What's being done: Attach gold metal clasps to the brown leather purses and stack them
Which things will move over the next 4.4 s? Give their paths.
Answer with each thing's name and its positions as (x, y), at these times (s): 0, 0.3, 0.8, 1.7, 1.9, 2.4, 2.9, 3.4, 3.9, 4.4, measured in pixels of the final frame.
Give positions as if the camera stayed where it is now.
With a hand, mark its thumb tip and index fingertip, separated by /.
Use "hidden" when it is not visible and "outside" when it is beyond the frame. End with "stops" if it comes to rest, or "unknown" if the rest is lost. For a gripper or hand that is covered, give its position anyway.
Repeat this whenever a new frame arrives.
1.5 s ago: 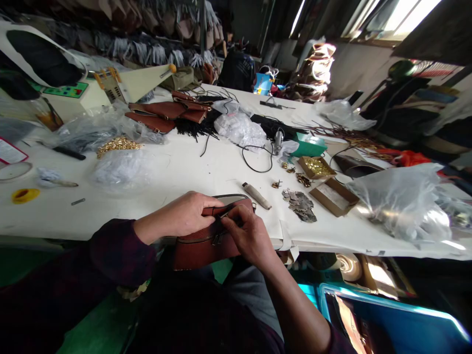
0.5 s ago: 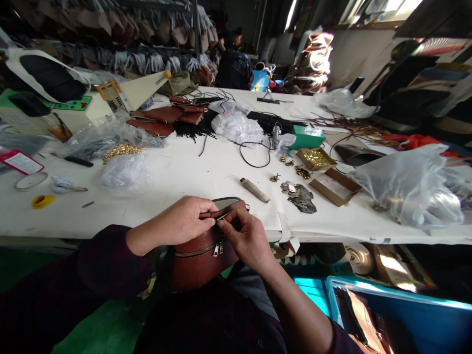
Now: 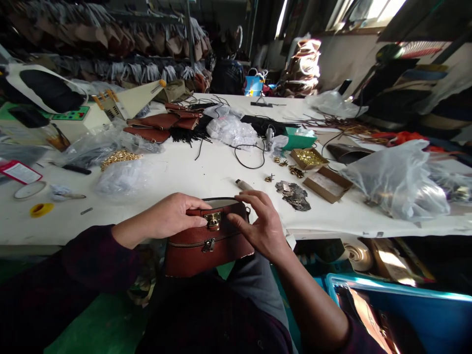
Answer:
brown leather zipper purse: (209, 241) (209, 247) (203, 249) (203, 256) (202, 253) (201, 255) (207, 240) (206, 238) (208, 249) (212, 255)
gold metal clasp: (214, 220) (214, 226) (210, 220) (208, 218) (210, 215) (208, 214) (214, 211) (215, 212) (208, 214) (207, 217)
right hand: (229, 215)/(233, 201) (221, 217)/(221, 219) (209, 223)/(218, 229) (208, 220)/(211, 233) (208, 218)/(214, 233) (206, 219)/(219, 224) (212, 215)/(221, 213) (216, 219)/(219, 219) (208, 217)/(213, 221) (210, 219)/(213, 229)

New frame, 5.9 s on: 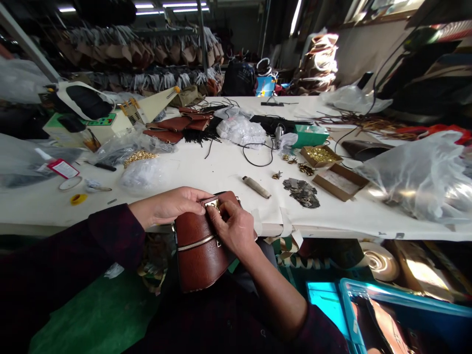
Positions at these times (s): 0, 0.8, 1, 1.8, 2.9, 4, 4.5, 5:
brown leather zipper purse: (204, 246) (205, 243) (207, 243) (201, 202) (209, 219) (206, 220) stops
left hand: (207, 217)/(225, 204) (208, 219)/(224, 203) (211, 217)/(224, 202) (204, 237)/(210, 197) (223, 267)/(228, 241) (223, 260)/(231, 231) (222, 265)/(230, 231) (220, 264)/(227, 229)
right hand: (210, 207)/(218, 217) (212, 205)/(213, 216) (212, 204)/(213, 217) (201, 215)/(212, 211) (236, 230)/(237, 234) (285, 185)/(285, 185) (293, 172)/(296, 178) (228, 222)/(231, 219)

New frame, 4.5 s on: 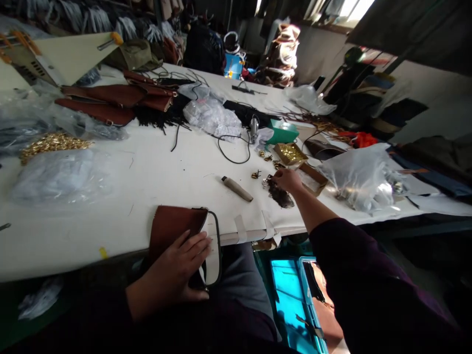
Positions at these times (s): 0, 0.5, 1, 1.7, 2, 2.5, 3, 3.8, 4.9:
brown leather zipper purse: (183, 239) (181, 240) (181, 241) (180, 239) (180, 241) (179, 237) (178, 235) (176, 239) (243, 302)
small metal backing plate: hidden (215, 244) (210, 249) (211, 246) (212, 244) (210, 246) (209, 248) (207, 249) (223, 274)
tape-wrapped hand tool: (237, 189) (237, 189) (237, 189) (237, 189) (232, 185) (230, 208) (220, 221) (226, 232) (245, 227)
left hand: (209, 298)/(214, 252) (206, 297)/(211, 249) (206, 298)/(209, 252) (207, 298)/(211, 250) (209, 299)/(212, 251) (210, 298)/(213, 251) (207, 296)/(212, 249) (206, 299)/(210, 248) (214, 280)/(212, 283)
right hand: (273, 172)/(276, 178) (213, 246)/(215, 238) (210, 245)/(211, 243) (213, 243)/(209, 241) (226, 193)/(229, 183) (234, 185)/(222, 192) (199, 217)/(207, 226) (200, 231)/(209, 242) (252, 271)/(241, 264)

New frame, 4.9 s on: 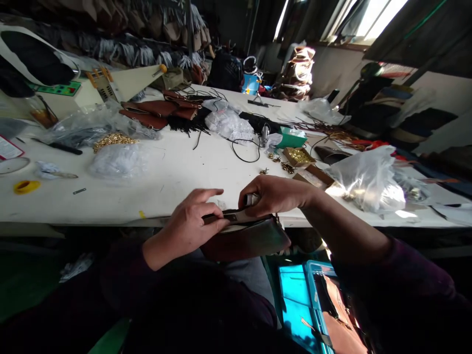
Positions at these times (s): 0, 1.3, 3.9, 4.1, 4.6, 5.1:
brown leather zipper purse: (243, 236) (231, 232) (213, 214) (213, 222) (211, 224) (209, 220)
small metal backing plate: (230, 217) (218, 217) (215, 186) (217, 198) (216, 199) (212, 199)
tape-wrapped hand tool: (250, 200) (238, 199) (251, 185) stops
piece of tape: hidden hidden (282, 226) (282, 225) (281, 230) (219, 200)
left hand: (224, 220)/(223, 223) (228, 225)/(224, 226) (212, 197)/(208, 192) (212, 207)/(210, 203) (210, 208)/(207, 200) (211, 210)/(209, 197)
right hand: (251, 215)/(244, 214) (231, 178)/(231, 193) (285, 225)/(282, 231) (283, 226)/(279, 229) (285, 225)/(281, 231) (224, 199)/(226, 203)

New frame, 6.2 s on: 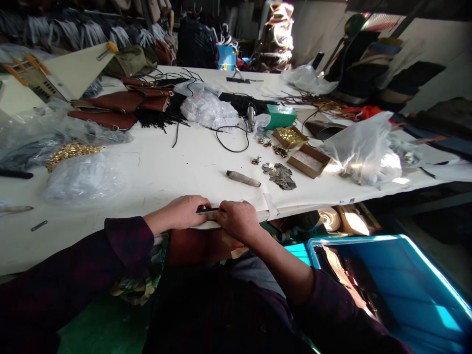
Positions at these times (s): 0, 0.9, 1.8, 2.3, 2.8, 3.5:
brown leather zipper purse: (203, 239) (206, 242) (205, 249) (222, 260) (249, 266) (420, 300)
left hand: (209, 216)/(209, 214) (214, 219)/(209, 218) (211, 230)/(209, 224) (231, 231)/(233, 227) (241, 240)/(245, 228) (229, 215)/(226, 215)
right hand: (215, 213)/(221, 213) (235, 233)/(237, 237) (283, 216)/(282, 225) (251, 256)/(246, 242) (283, 262)/(279, 258) (399, 275)/(394, 273)

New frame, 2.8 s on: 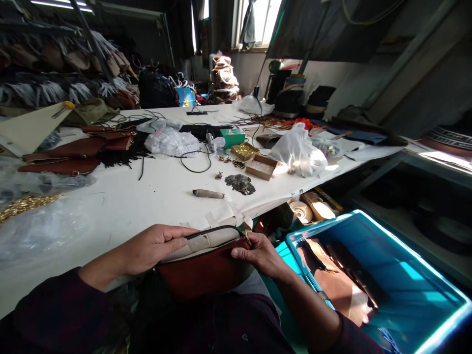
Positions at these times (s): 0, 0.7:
brown leather zipper purse: (205, 264) (349, 254)
left hand: (191, 241)/(201, 233) (190, 226)/(192, 229)
right hand: (232, 251)/(235, 251) (333, 239)/(332, 239)

